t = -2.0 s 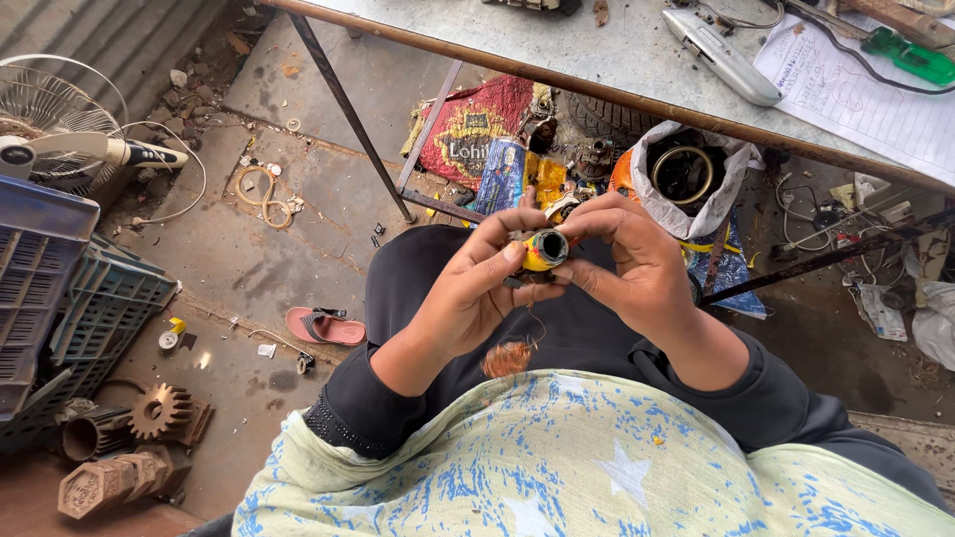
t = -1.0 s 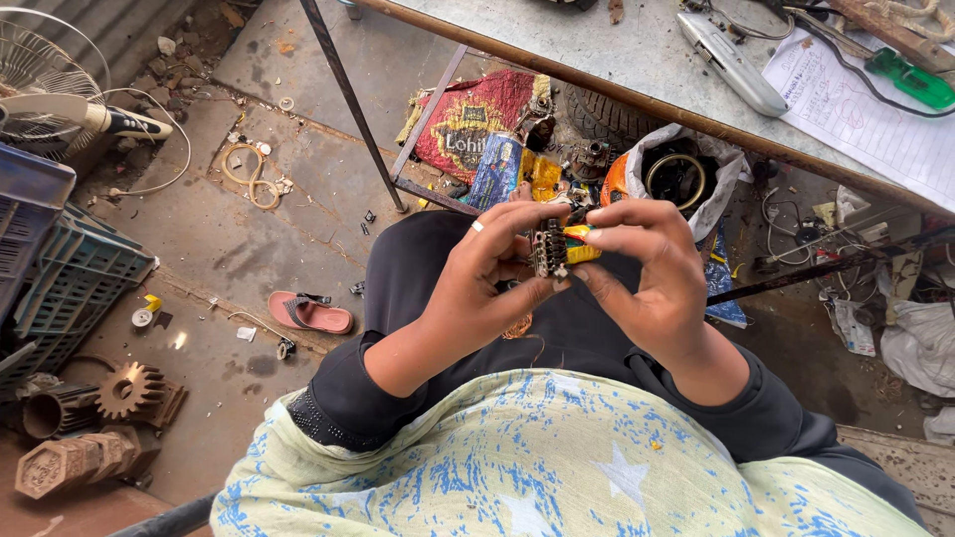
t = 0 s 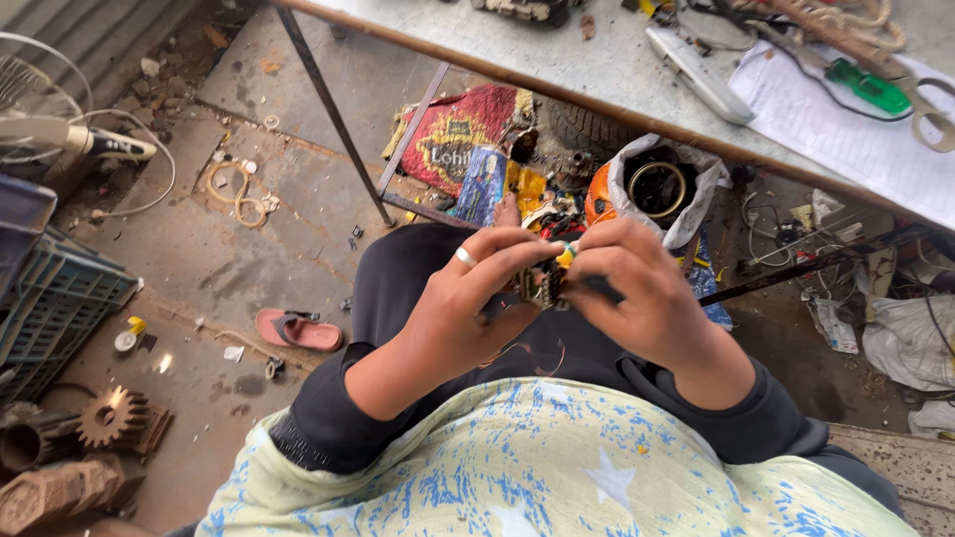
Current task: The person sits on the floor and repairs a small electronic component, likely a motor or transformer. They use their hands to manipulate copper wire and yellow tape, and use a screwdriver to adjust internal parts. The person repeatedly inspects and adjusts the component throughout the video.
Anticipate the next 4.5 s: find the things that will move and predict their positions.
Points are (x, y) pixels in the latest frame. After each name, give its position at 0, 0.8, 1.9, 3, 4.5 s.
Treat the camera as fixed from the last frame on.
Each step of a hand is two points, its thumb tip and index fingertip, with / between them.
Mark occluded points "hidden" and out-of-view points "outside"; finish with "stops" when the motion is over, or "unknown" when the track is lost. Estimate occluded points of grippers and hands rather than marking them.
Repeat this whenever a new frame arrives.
small yellow-taped transformer with dangling copper wire: (549, 274) (543, 280) (539, 246) (540, 256) (531, 274)
left hand: (533, 307)/(552, 246) (530, 312)/(553, 254) (531, 288)/(543, 266) (532, 294)/(555, 272) (550, 322)/(543, 230)
right hand: (566, 295)/(576, 272) (560, 294)/(568, 274) (565, 267)/(550, 241) (560, 268)/(551, 256) (552, 281)/(556, 271)

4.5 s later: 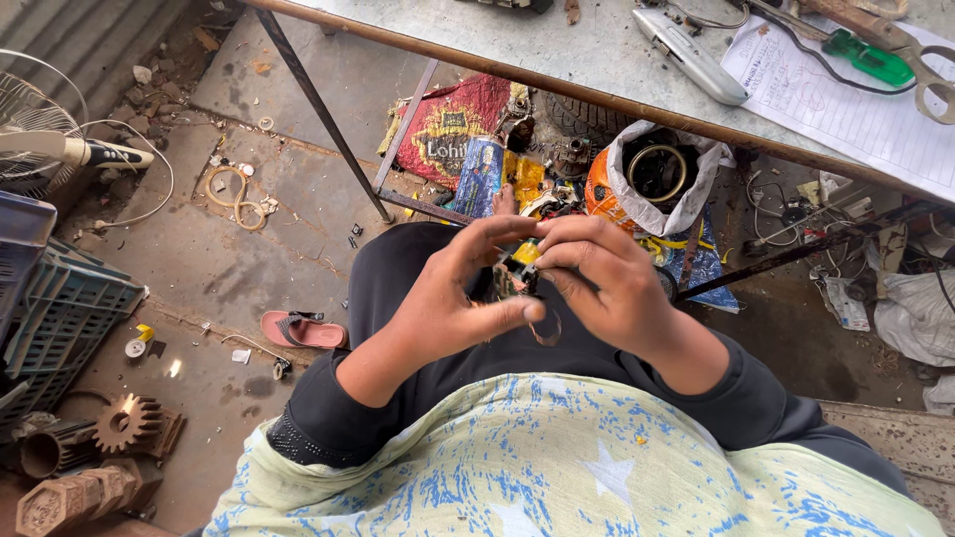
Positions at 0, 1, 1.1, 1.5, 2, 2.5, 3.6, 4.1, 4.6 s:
small yellow-taped transformer with dangling copper wire: (518, 267) (550, 276) (551, 280) (540, 289) (536, 274) (534, 274) (534, 263) (538, 270) (544, 274)
left hand: (539, 315)/(529, 222) (551, 317)/(548, 250) (552, 323)/(552, 250) (553, 333)/(545, 253) (550, 307)/(543, 242) (536, 300)/(538, 242) (536, 312)/(528, 244) (536, 310)/(530, 244) (535, 315)/(534, 259)
right hand: (540, 273)/(543, 263) (585, 268)/(595, 261) (576, 279)/(582, 268) (563, 296)/(562, 282) (560, 274)/(561, 267) (561, 287)/(561, 273) (553, 285)/(559, 272) (551, 288)/(567, 275) (555, 296)/(568, 286)

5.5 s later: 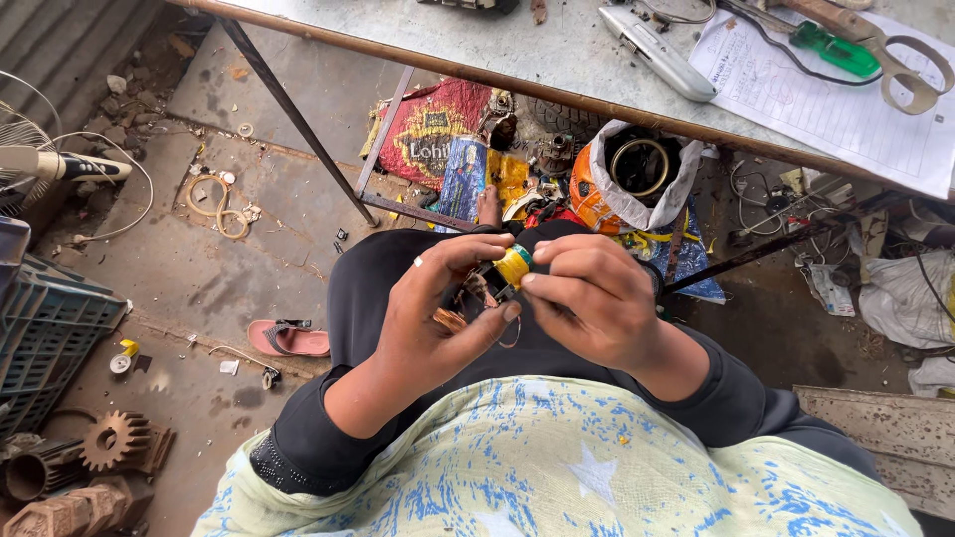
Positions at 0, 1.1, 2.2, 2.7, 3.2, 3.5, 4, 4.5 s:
small yellow-taped transformer with dangling copper wire: (506, 272) (491, 263) (487, 242) (498, 235) (462, 240) (427, 243) (377, 254) (371, 270)
green-handled screwdriver: (807, 36) (807, 36) (807, 36) (813, 39) (848, 26) (838, 30) (449, 372) (443, 376)
left hand: (511, 308)/(499, 250) (487, 286)/(491, 221) (478, 256)/(475, 205) (484, 262)/(485, 217) (419, 231)/(471, 201) (388, 211)/(444, 185) (287, 243)/(400, 211) (302, 279)/(406, 227)
right hand: (530, 288)/(535, 280) (510, 294)/(511, 281) (804, 86)/(802, 69) (829, 70)/(830, 44) (849, 55)/(866, 38) (814, 75)/(881, 1) (531, 344)/(511, 301) (521, 351)/(498, 311)

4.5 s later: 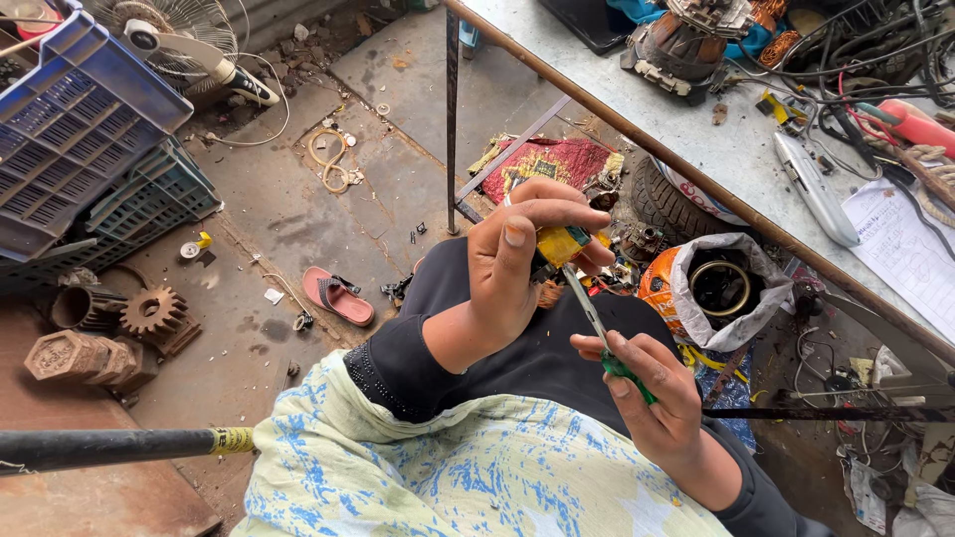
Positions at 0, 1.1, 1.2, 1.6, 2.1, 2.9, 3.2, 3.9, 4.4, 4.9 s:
small yellow-taped transformer with dangling copper wire: (557, 245) (571, 247) (566, 242) (566, 238) (573, 258) (592, 232) (594, 242) (650, 295) (654, 297) (656, 313)
green-handled screwdriver: (609, 351) (608, 337) (609, 337) (612, 337) (606, 333) (777, 248) (910, 247) (900, 231) stops
left hand: (509, 227)/(594, 224) (519, 199)/(596, 214) (518, 200)/(591, 212) (555, 212)/(591, 225) (558, 211)/(593, 230) (588, 243)/(619, 213) (609, 260)/(622, 216) (658, 331)/(661, 266) (656, 331)/(676, 266) (658, 342)/(683, 272)
right hand: (611, 379)/(610, 333) (602, 366)/(608, 328) (603, 369)/(609, 329) (606, 371)/(612, 329) (596, 359)/(601, 331) (761, 274)/(806, 244) (897, 268)/(923, 242) (661, 331)/(675, 308) (668, 323)/(681, 310) (677, 345)/(688, 327)

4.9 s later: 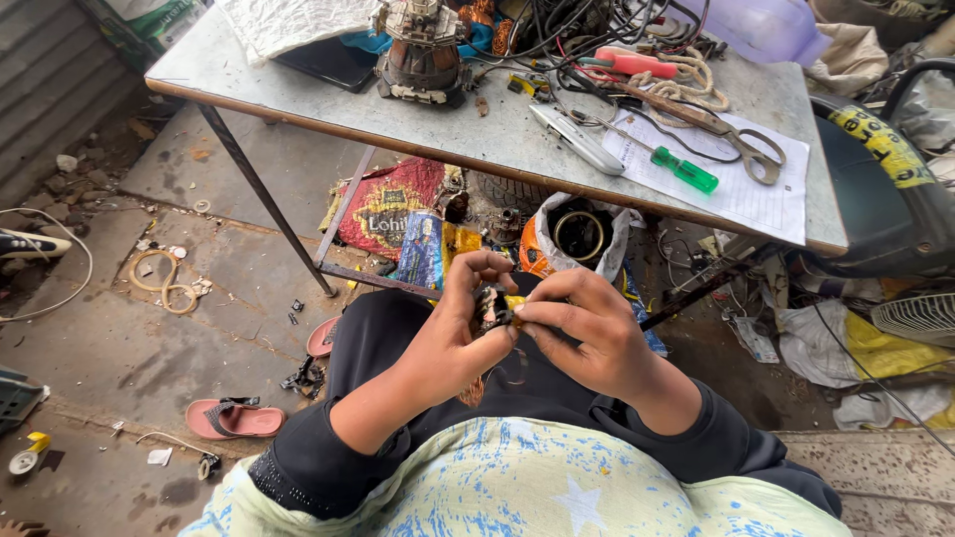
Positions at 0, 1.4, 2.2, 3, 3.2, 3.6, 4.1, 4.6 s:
small yellow-taped transformer with dangling copper wire: (498, 309) (506, 313) (508, 318) (522, 322) (511, 314) (501, 311) stops
left hand: (512, 332)/(506, 262) (513, 335)/(520, 277) (511, 343)/(521, 275) (513, 346)/(528, 281) (502, 334)/(520, 277) (507, 330)/(508, 280) stops
right hand: (528, 327)/(525, 311) (527, 324)/(523, 312) (528, 324)/(525, 314) (547, 319)/(551, 314) (539, 324)/(540, 313) (526, 325)/(523, 312) stops

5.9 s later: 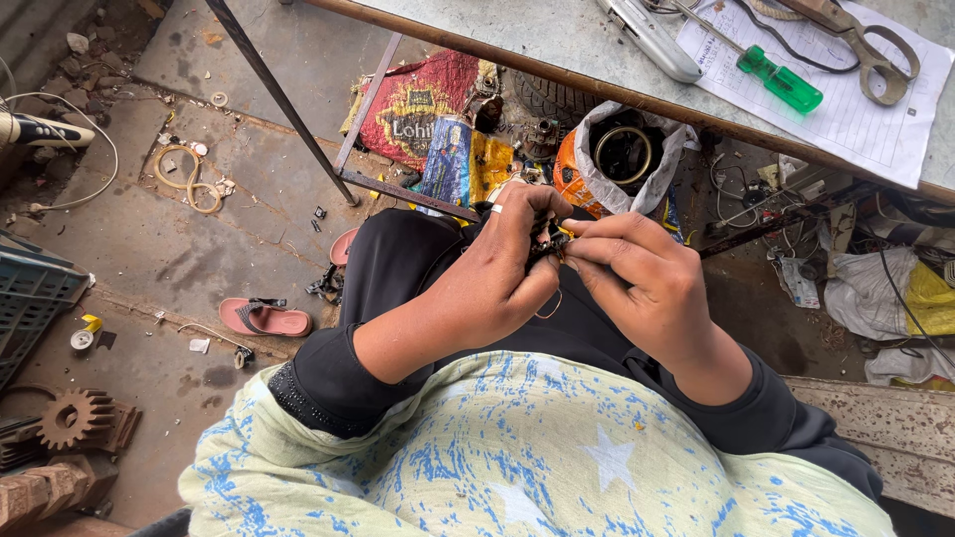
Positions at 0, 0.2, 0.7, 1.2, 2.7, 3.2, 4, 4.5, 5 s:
small yellow-taped transformer with dangling copper wire: (549, 242) (550, 241) (567, 250) (548, 241) (568, 223) (575, 205) (504, 186) (535, 256) (538, 265)
strip of yellow tape: hidden hidden hidden hidden hidden (588, 210) (574, 225) hidden hidden
left hand: (547, 260)/(554, 205) (547, 263)/(556, 207) (578, 269)/(578, 221) (573, 261)/(563, 203) (547, 228)/(565, 198) (549, 221)/(563, 188) (478, 181)/(495, 178) (519, 276)/(525, 247) (531, 302)/(524, 256)
right hand: (572, 260)/(573, 243) (570, 262)/(573, 247) (589, 258)/(594, 245) (568, 258)/(575, 231) (578, 226)/(577, 212) (581, 225)/(578, 217) (596, 217)/(597, 197) (550, 275)/(566, 257) (553, 284)/(567, 277)

